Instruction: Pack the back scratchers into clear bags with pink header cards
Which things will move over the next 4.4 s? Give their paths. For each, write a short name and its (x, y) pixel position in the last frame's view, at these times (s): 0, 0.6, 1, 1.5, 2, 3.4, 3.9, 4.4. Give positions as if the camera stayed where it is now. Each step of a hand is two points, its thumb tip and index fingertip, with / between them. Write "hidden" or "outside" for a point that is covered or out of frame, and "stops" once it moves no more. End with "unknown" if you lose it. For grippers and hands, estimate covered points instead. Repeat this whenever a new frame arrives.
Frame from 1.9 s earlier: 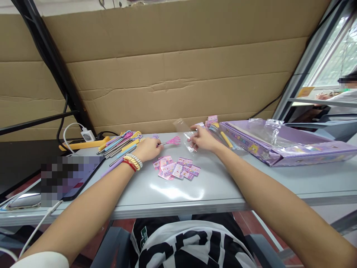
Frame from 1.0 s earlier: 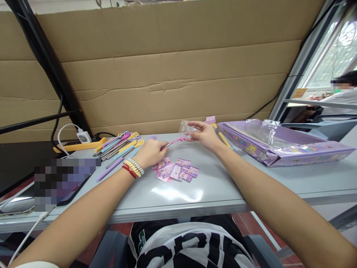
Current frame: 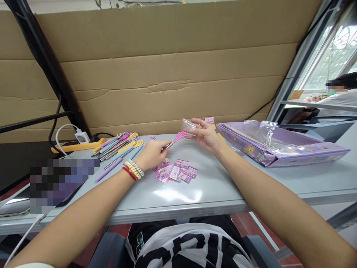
pink back scratcher: (170, 145) (169, 143) (169, 142) (172, 144) (171, 140) (177, 139) (184, 137) (183, 137)
clear plastic bag: (190, 127) (189, 123) (184, 126) (184, 132) (183, 131) hidden (197, 121) (200, 122)
left hand: (169, 149)/(174, 144) (169, 148)/(174, 141) (169, 147)/(173, 139) (170, 149)/(175, 142) (171, 147)/(168, 145) (175, 150)/(174, 135) (174, 152)/(173, 153) (173, 151)/(173, 152)
right hand: (191, 131)/(194, 121) (194, 131)/(195, 118) (191, 130)/(193, 121) (183, 129)/(189, 127) (177, 134)/(181, 126) unknown

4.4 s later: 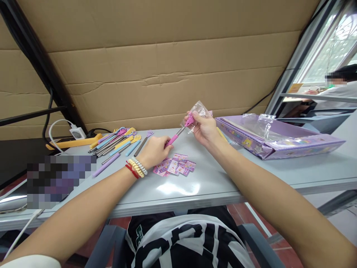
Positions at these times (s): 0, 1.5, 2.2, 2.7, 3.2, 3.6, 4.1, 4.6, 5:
pink back scratcher: (180, 131) (192, 123) (186, 126) (182, 120) (180, 115) (183, 110) (194, 121) (189, 126) (190, 126)
clear plastic bag: (197, 115) (210, 105) (192, 116) (187, 112) (184, 109) (193, 88) (204, 111) (194, 120) (194, 122)
left hand: (171, 146)/(171, 146) (168, 144)/(172, 140) (172, 148)/(173, 144) (170, 141)/(172, 132) (168, 140)/(174, 132) (170, 143)/(176, 128) (166, 145)/(173, 144) (170, 149)/(178, 134) (170, 149)/(179, 134)
right hand: (191, 110)/(196, 110) (194, 110)/(196, 114) (182, 120)/(186, 124) (172, 134)/(174, 137) (170, 141)/(166, 135) (170, 144)/(166, 138) (184, 114)/(184, 118) (181, 120)/(186, 125) (183, 119)/(185, 123)

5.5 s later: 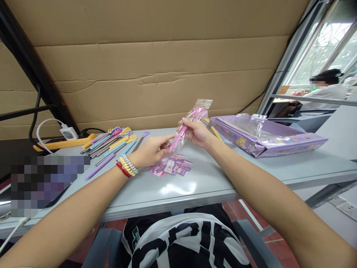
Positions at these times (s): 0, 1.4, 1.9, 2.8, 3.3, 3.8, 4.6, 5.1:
pink back scratcher: (186, 127) (184, 129) (186, 126) (179, 134) (174, 134) (150, 114) (159, 118) (163, 127)
clear plastic bag: (189, 125) (187, 124) (190, 122) (180, 128) (175, 130) (147, 110) (156, 108) (163, 123)
left hand: (169, 150)/(178, 137) (171, 153)/(174, 138) (167, 146)/(172, 135) (177, 158)/(173, 153) (173, 155)/(174, 150) (163, 132)/(158, 131) (171, 141)/(167, 136) (172, 150)/(169, 146)
right hand: (180, 118)/(179, 124) (177, 124)/(179, 130) (177, 123)/(180, 128) (171, 149)/(170, 148) (169, 139)/(172, 139) (168, 156)/(165, 139) (166, 147)/(170, 148) (168, 146)/(173, 147)

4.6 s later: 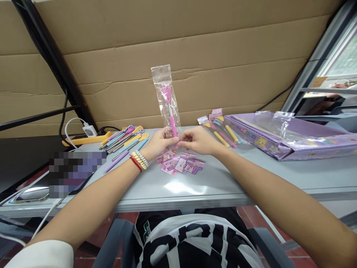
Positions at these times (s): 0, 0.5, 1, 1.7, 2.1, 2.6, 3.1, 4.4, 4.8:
pink back scratcher: (171, 116) (175, 125) (175, 132) (176, 133) (174, 141) (175, 141) stops
clear plastic bag: (168, 106) (174, 122) (177, 128) (180, 131) (178, 139) stops
pink header card: (189, 156) (189, 156) (189, 156) (188, 152) (207, 126) (201, 129) (198, 132) (206, 128) (208, 127)
left hand: (183, 139)/(179, 135) (183, 149)/(181, 144) (171, 143)/(169, 145) (167, 140)/(165, 145) (164, 148)/(157, 149) (165, 148)/(158, 150) (164, 149)/(164, 152) stops
right hand: (177, 145)/(182, 147) (180, 145)/(184, 146) (186, 148)/(188, 148) (190, 156)/(195, 148) (207, 130)/(209, 131) (203, 134)/(205, 134) (198, 139)/(201, 139) (205, 133)/(205, 131) (206, 131)/(206, 130)

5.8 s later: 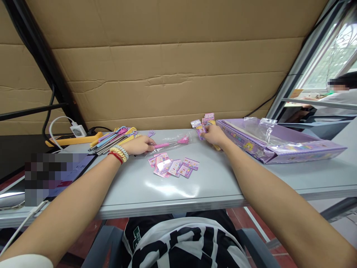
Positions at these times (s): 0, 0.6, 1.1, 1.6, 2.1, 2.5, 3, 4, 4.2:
pink header card: (201, 132) (200, 134) (198, 135) (201, 133) (200, 131) (201, 133) (199, 135) (195, 137) (195, 137)

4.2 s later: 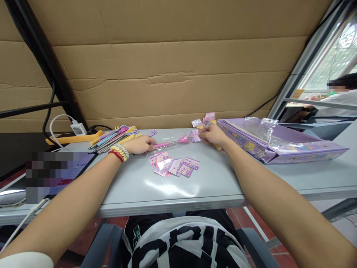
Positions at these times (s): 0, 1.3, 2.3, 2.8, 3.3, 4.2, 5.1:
pink back scratcher: (170, 144) (169, 143) (170, 143) (174, 136) (174, 124) (166, 127) (173, 128)
clear plastic bag: (172, 142) (172, 142) (173, 142) (177, 134) (177, 120) (165, 122) (169, 124)
pink header card: (196, 136) (195, 136) (196, 136) (199, 122) (191, 97) (158, 96) (155, 112)
left hand: (157, 148)/(155, 150) (156, 149)/(156, 150) (157, 149)/(155, 151) (161, 145)/(156, 148) (169, 142)/(164, 143) (173, 147)/(169, 147) (176, 141)/(176, 142)
right hand: (199, 136)/(200, 136) (201, 135)/(200, 136) (198, 135)/(200, 136) (203, 120)/(206, 119) (168, 157)/(161, 150) (170, 151)/(176, 152) (183, 143)/(190, 143)

